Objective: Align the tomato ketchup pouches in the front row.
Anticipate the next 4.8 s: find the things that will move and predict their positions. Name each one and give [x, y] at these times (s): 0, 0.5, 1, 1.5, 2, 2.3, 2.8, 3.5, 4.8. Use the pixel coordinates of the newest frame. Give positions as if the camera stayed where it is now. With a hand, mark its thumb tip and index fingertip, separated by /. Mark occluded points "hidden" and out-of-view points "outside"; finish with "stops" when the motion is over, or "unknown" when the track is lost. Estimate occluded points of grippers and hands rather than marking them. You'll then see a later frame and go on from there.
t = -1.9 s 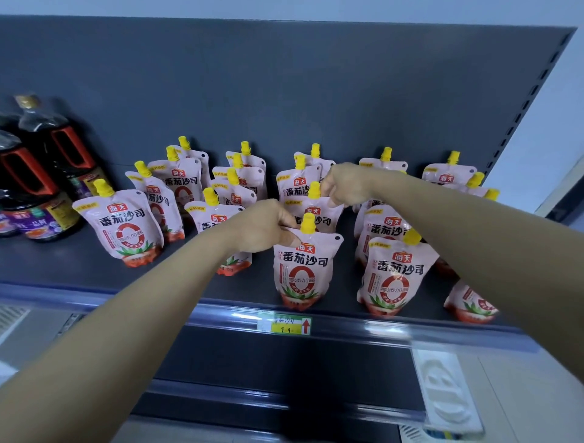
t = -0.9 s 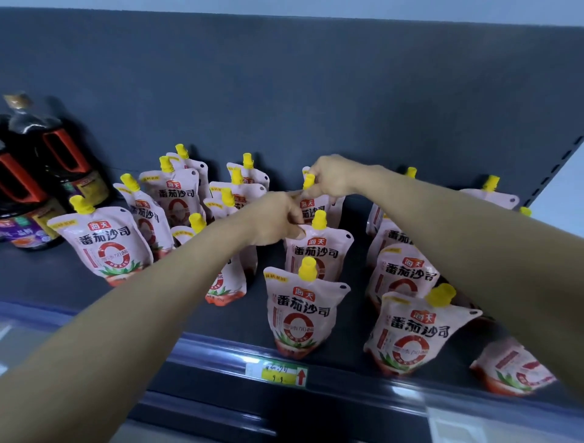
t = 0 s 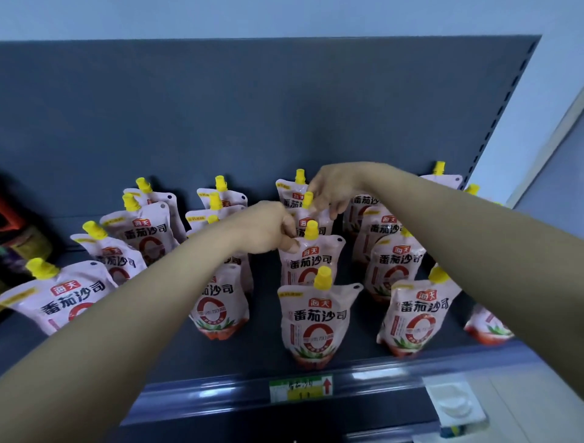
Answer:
pink ketchup pouch with yellow cap: [308, 219] [307, 222] [308, 223] [307, 223] [308, 221] [301, 232] stops
pink ketchup pouch with yellow cap: [215, 301] [215, 301] [215, 301] [215, 301] [215, 301] [215, 301] [215, 301] [208, 330] [209, 340]
pink ketchup pouch with yellow cap: [232, 252] [232, 252] [232, 252] [232, 252] [232, 252] [232, 252] [232, 252] [208, 263] [215, 266]
left hand: [298, 246]/[293, 245] [290, 215]/[288, 213] [290, 216]/[287, 217] [289, 217]/[290, 216] [283, 215]/[282, 219] [279, 205]/[285, 200] [190, 265]/[197, 243] [186, 312]/[190, 308] [199, 248]/[200, 250]
right hand: [312, 210]/[314, 210] [324, 193]/[329, 192] [324, 188]/[317, 186] [334, 178]/[326, 176] [335, 174]/[329, 171] [328, 176]/[320, 177] [232, 238]/[235, 227] [226, 248]/[231, 237] [239, 214]/[243, 211]

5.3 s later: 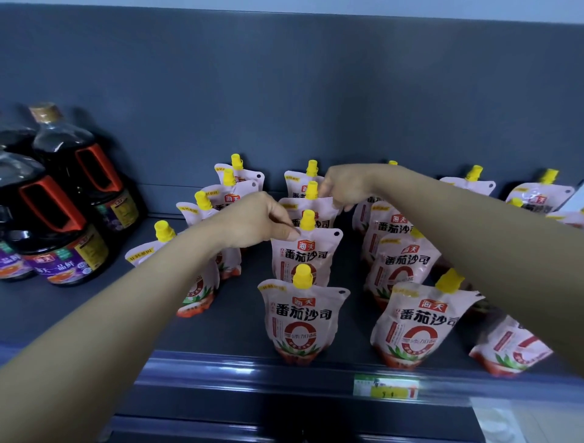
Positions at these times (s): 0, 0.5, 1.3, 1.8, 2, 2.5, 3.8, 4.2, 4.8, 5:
pink ketchup pouch with yellow cap: [308, 209] [310, 213] [311, 211] [312, 210] [311, 210] [291, 217] stops
pink ketchup pouch with yellow cap: [182, 274] [182, 274] [182, 274] [182, 274] [182, 274] [182, 274] [176, 277] [182, 315] [189, 313] [189, 313]
pink ketchup pouch with yellow cap: [208, 219] [208, 219] [208, 219] [208, 219] [208, 219] hidden [205, 227] [199, 234] [154, 248] [190, 242]
left hand: [302, 233]/[295, 238] [296, 205]/[295, 203] [297, 214]/[286, 215] [298, 214]/[290, 216] [293, 213]/[289, 214] [304, 290]/[303, 273] [161, 253]/[167, 256] [170, 284]/[182, 281] [139, 261]/[154, 273] [164, 214]/[159, 211]
right hand: [332, 203]/[328, 203] [336, 183]/[342, 188] [337, 174]/[335, 180] [344, 152]/[346, 157] [343, 162]/[345, 168] [317, 244]/[318, 240] [228, 215]/[230, 217] [226, 219]/[216, 221] [229, 231]/[221, 225] [249, 194]/[242, 186]

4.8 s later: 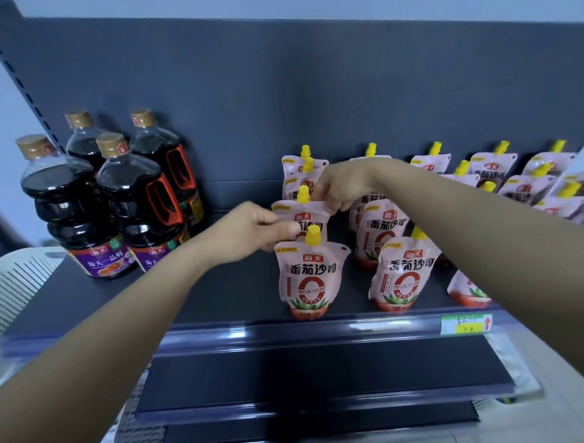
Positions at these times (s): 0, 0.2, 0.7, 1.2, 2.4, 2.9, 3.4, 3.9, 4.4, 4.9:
left hand: [302, 229]/[302, 241] [280, 198]/[277, 195] [291, 210]/[291, 215] [290, 213]/[294, 216] [288, 217]/[291, 218] [260, 203]/[281, 196] [283, 189]/[284, 194] [283, 189]/[287, 192] stops
right hand: [330, 208]/[314, 206] [341, 176]/[327, 171] [306, 179]/[324, 168] [295, 181]/[310, 179] [284, 180]/[288, 183] [286, 167]/[291, 176] [311, 155]/[320, 159] [292, 152]/[296, 156] [291, 151]/[295, 155] [296, 156]/[301, 157]

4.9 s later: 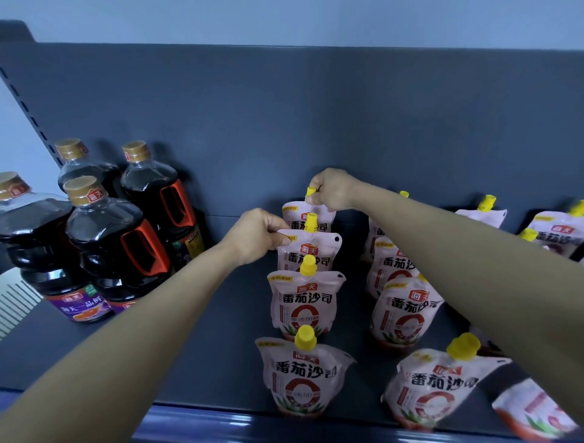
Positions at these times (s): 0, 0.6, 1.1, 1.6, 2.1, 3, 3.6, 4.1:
pink ketchup pouch with yellow cap: [536, 411] [536, 411] [536, 411] [536, 411] [536, 411] [536, 411] [575, 402] [569, 397]
pink ketchup pouch with yellow cap: [436, 388] [436, 388] [436, 388] [437, 392] [431, 388] [448, 404] [455, 409] [471, 426]
pink ketchup pouch with yellow cap: [407, 311] [407, 311] [407, 311] [407, 311] [407, 311] [420, 294] [431, 297] [431, 297]
pink ketchup pouch with yellow cap: [303, 375] [303, 375] [303, 376] [303, 380] [304, 382] [313, 390] stops
left hand: [287, 241]/[294, 240] [277, 225]/[273, 234] [300, 354]/[308, 353] [303, 363]/[312, 344] [310, 361]/[320, 339] [413, 355]/[420, 352] [433, 362]/[435, 349] [472, 344]/[476, 311]
right hand: [308, 200]/[316, 200] [319, 189]/[320, 190] [331, 235]/[328, 234] [444, 359]/[432, 320] [450, 366]/[443, 354] [456, 287]/[474, 310] outside outside

